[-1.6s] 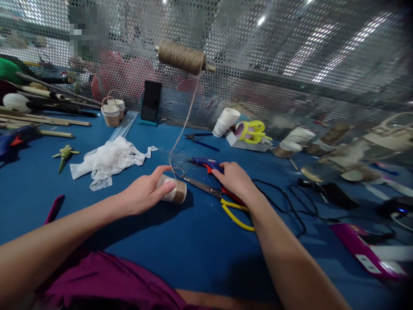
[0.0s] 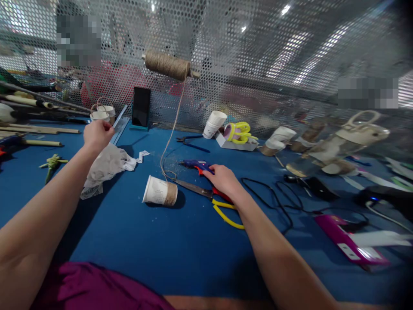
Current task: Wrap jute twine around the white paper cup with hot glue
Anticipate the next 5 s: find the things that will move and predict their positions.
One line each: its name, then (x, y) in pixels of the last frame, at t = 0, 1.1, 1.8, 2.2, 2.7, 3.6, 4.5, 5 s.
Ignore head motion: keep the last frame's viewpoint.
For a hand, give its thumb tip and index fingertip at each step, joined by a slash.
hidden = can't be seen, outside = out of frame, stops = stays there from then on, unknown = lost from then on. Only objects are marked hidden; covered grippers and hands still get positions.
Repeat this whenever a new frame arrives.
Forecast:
blue hot glue gun: (201, 167) (199, 170) (197, 174) (197, 178) (205, 153) (201, 153) stops
translucent glue stick: hidden (179, 120) (197, 140) (234, 173) (280, 162) (277, 165) (268, 167) (264, 167)
left hand: (115, 129)/(112, 129) (196, 156)/(193, 152) (197, 162)/(197, 161) (201, 166)/(203, 170) (213, 191)/(204, 188) (209, 186)/(208, 179) (210, 187)/(209, 183) (208, 187)/(208, 179)
right hand: (204, 170)/(205, 171) (197, 175)/(193, 163) (195, 175)/(189, 173) (192, 176)/(187, 172) (198, 165)/(197, 159) (242, 148)/(240, 152) (249, 147)/(235, 153) (233, 148)/(225, 156)

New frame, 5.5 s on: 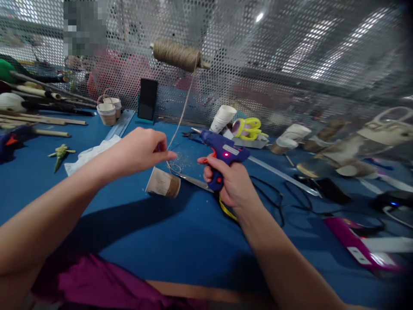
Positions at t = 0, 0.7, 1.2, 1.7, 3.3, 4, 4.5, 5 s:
white paper cup wrapped with twine: (163, 183) (165, 180) (162, 173) (163, 172) (159, 170) stops
blue hot glue gun: (223, 152) (206, 160) (211, 162) stops
translucent glue stick: (283, 176) (257, 167) (236, 165) stops
magenta cloth: (103, 284) (103, 284) (103, 284) (99, 282) (160, 260) (173, 259) (147, 253) (158, 262)
left hand: (176, 156)/(164, 158) (176, 174)/(175, 165) (171, 163)/(170, 156) (171, 163)/(171, 157) (60, 211)/(72, 202) (94, 222)/(90, 220) unknown
right hand: (205, 155)/(204, 159) (196, 162)/(197, 165) (203, 216)/(207, 231) (168, 290)/(161, 290) (267, 242)/(263, 249) (256, 222)/(255, 228) (261, 231)/(262, 239) (249, 225)/(251, 233)

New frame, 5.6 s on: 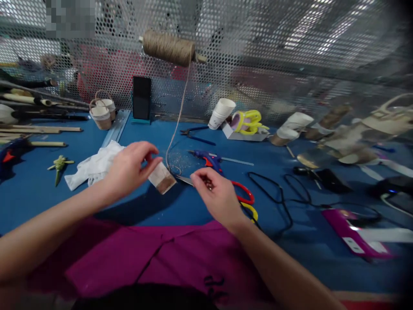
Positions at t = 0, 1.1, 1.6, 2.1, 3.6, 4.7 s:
blue hot glue gun: (210, 160) (218, 144) (210, 161) hidden (203, 185) (208, 182)
translucent glue stick: (237, 161) (249, 145) (262, 152) hidden (267, 192) (278, 191)
left hand: (161, 165)/(157, 164) (162, 181)/(172, 167) (162, 180)/(163, 167) (160, 178)/(161, 167) (161, 179)/(162, 167) (158, 183)/(164, 169)
right hand: (191, 179)/(189, 184) (217, 159)/(218, 157) (196, 171)/(200, 177) unknown

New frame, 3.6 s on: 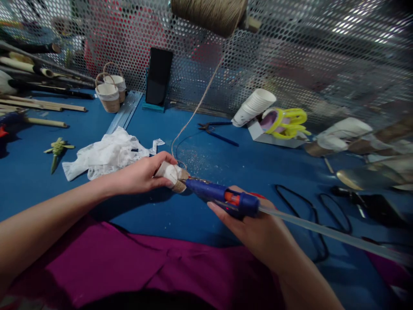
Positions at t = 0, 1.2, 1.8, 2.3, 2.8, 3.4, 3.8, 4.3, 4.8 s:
blue hot glue gun: (225, 198) (229, 192) (230, 192) (230, 195) (227, 199) (230, 189) (231, 188) (232, 190) (237, 185)
translucent glue stick: (332, 233) (340, 228) (342, 221) (341, 229) (341, 231) (346, 216) (354, 213) (360, 215) (378, 201)
right hand: (211, 200)/(218, 206) (227, 201)/(211, 199) (222, 203)/(214, 200) (217, 204)/(213, 200) (213, 204)/(213, 204) (226, 197)/(209, 196) (228, 197)/(210, 195) (220, 202)/(210, 197) (218, 193)/(224, 206)

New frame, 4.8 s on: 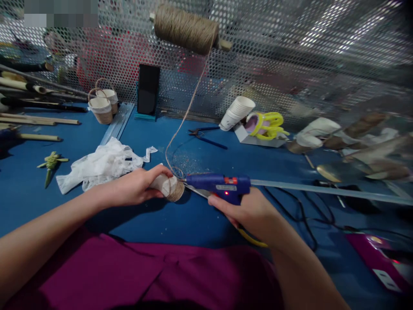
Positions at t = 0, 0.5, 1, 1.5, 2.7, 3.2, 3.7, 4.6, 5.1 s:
white paper cup wrapped with twine: (168, 187) (170, 181) (178, 196) (179, 203) (179, 212) (179, 211) (177, 202) (180, 206) (181, 205)
blue hot glue gun: (221, 186) (220, 161) (224, 167) stops
translucent glue stick: (326, 190) (257, 168) (251, 164) stops
jute twine strand: (175, 135) (175, 135) (175, 135) (183, 141) (179, 144) (175, 143) (191, 135) (185, 152) (183, 154)
left hand: (161, 193)/(170, 177) (162, 190)/(172, 165) (168, 207)/(184, 179) (170, 214)/(184, 181) (170, 219)/(181, 198) (170, 219)/(179, 207) (174, 210)/(177, 193) (173, 215)/(178, 201) (174, 216)/(178, 204)
right hand: (208, 195)/(215, 207) (222, 162)/(226, 174) (199, 177)/(193, 180) (191, 199)/(187, 181) (191, 180)/(178, 194) (187, 180)/(174, 192) (204, 176)/(202, 178) (192, 178)/(193, 181) (189, 181)/(191, 184)

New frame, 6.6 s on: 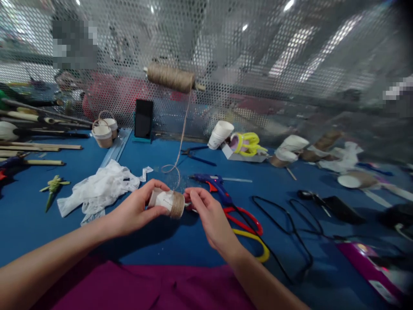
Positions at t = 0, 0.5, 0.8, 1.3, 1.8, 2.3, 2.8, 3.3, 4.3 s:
left hand: (166, 207)/(168, 192) (167, 208)/(169, 188) (151, 163)/(145, 152) (153, 120)/(135, 102) (143, 118)/(135, 99) (139, 131)/(142, 112) (138, 112)/(142, 90) (136, 124)/(140, 108) (146, 132)/(144, 128)
right hand: (189, 189)/(184, 192) (178, 201)/(182, 208) (173, 205)/(179, 211) (183, 204)/(187, 212) stops

